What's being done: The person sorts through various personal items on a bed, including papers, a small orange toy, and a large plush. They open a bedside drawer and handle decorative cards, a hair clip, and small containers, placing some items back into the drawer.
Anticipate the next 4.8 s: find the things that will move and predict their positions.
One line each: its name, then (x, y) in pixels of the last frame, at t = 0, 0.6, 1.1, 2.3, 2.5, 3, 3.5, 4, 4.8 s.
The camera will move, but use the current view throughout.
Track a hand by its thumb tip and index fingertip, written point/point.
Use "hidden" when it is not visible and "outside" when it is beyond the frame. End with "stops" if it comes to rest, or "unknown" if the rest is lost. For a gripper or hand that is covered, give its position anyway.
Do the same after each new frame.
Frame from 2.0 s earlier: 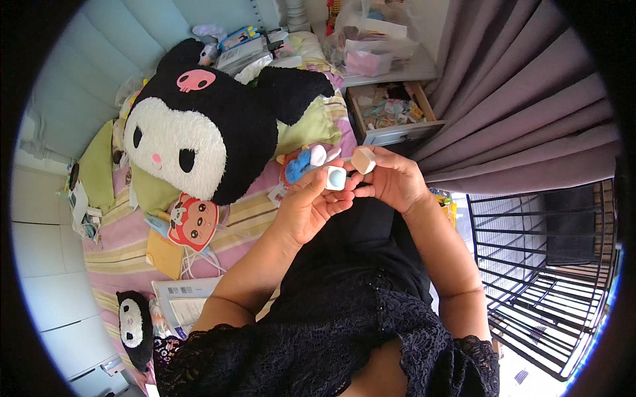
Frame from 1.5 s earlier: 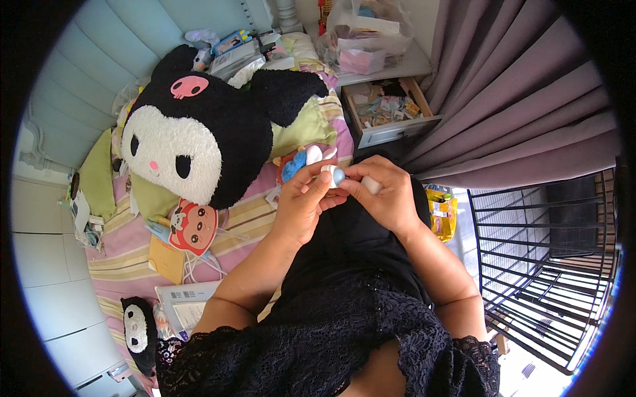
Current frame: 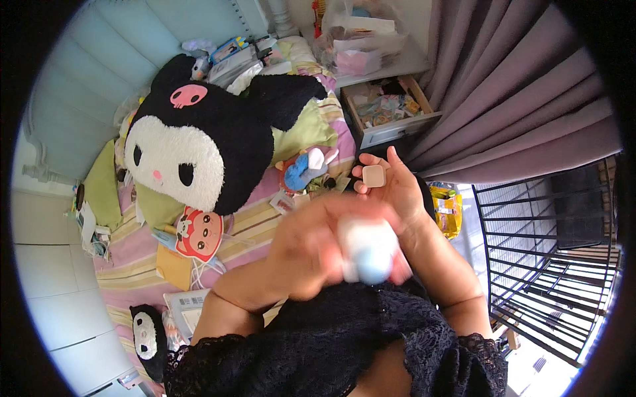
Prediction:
white balm stick with blue tip: (369, 249) (408, 350) (363, 172) (373, 190) (378, 197) (354, 170) (354, 178) (341, 169) (324, 166)
white square balm cap: (374, 177) (383, 164) (391, 172) (403, 132) (386, 137) (378, 168) (367, 178) (342, 166) (324, 164)
left hand: (327, 259)/(394, 201) (335, 343)/(454, 247) (351, 168)/(367, 160) (372, 189)/(373, 182) (369, 189)/(380, 181) (336, 157)/(357, 163) (349, 169)/(364, 168) (321, 158)/(351, 162) (304, 138)/(333, 165)
right hand: (392, 148)/(363, 158) (399, 165)/(379, 134) (389, 192)/(406, 129) (396, 141)/(424, 107) (386, 145)/(403, 104) (379, 186)/(404, 124) (374, 196)/(384, 129) (401, 155)/(395, 159) (335, 207)/(336, 182)

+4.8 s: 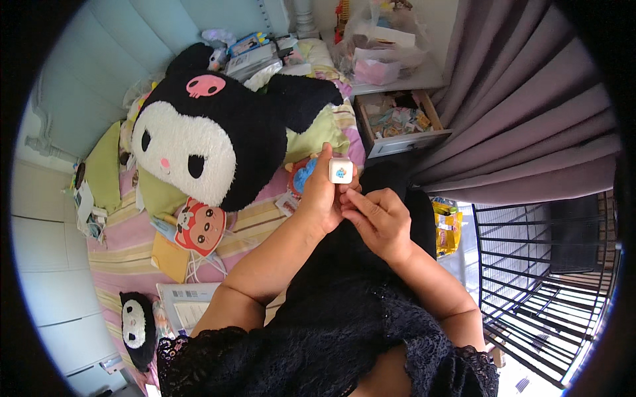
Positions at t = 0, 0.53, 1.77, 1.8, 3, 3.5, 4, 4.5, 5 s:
white balm stick with blue tip: (341, 174) (352, 164) (350, 167) (350, 167) (376, 204) (397, 203) (394, 176) (420, 185) (419, 181)
white square balm cap: (341, 172) (353, 162) (351, 165) (351, 165) (376, 202) (398, 202) (396, 174) (423, 183) (421, 179)
small white and blue carton: hidden hidden hidden hidden (308, 205) (308, 205) (334, 162) (383, 161) (404, 167)
left hand: (324, 144)/(350, 174) (338, 134)/(361, 166) (335, 135)/(358, 170) (335, 135)/(358, 170) (344, 199)/(359, 214) (305, 212)/(300, 195) (311, 170)/(348, 170) (373, 167)/(379, 160) (402, 197)/(380, 162)
right hand: (348, 215)/(352, 191) (343, 229)/(350, 195) (340, 231)/(347, 197) (340, 231)/(347, 197) (374, 209)/(375, 186) (405, 182)/(392, 189) (409, 169)/(394, 156) (425, 172)/(415, 160) (415, 172)/(400, 157)

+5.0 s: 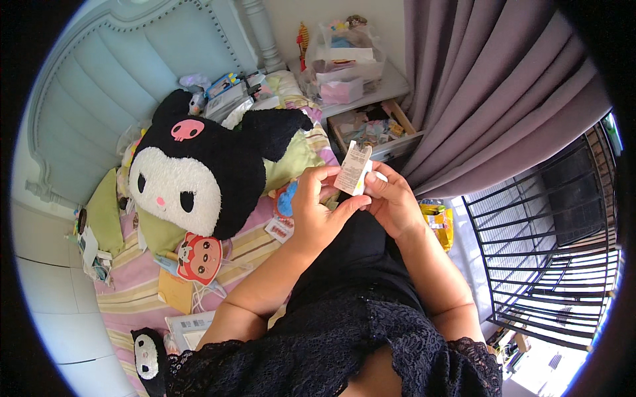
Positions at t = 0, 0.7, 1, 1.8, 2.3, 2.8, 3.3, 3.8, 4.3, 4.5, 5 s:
white balm stick with blue tip: (379, 181) (389, 158) (360, 166) (365, 167) hidden hidden hidden hidden hidden hidden hidden
white square balm cap: (380, 179) (393, 155) (367, 162) (369, 164) hidden hidden hidden hidden hidden hidden hidden
small white and blue carton: (354, 170) (349, 176) (350, 182) (356, 182) (354, 172) (351, 183) (344, 194) (295, 204) (270, 232) (267, 223) (297, 178)
small white and red carton: (302, 235) (302, 235) (302, 235) (302, 235) (302, 235) (302, 235) (302, 235) (302, 235) (303, 237) (296, 222) (329, 186)
left hand: (364, 199)/(337, 171) (330, 180)/(348, 175) (329, 179)/(347, 175) (333, 182)/(349, 183) (332, 178)/(349, 171) (340, 191)/(342, 173) (331, 193)/(342, 184) (297, 204)/(293, 185) (272, 233)/(268, 227) (269, 221)/(267, 213) (308, 187)/(297, 166)
right hand: (371, 173)/(358, 163) (400, 156)/(392, 134) (366, 177)/(371, 145) (369, 171)/(367, 155) (378, 170)/(370, 157) (364, 186)/(368, 177) (353, 196)/(356, 172) (303, 198)/(293, 187) (307, 238)/(307, 229) (300, 216)/(299, 215) (339, 161)/(321, 184)

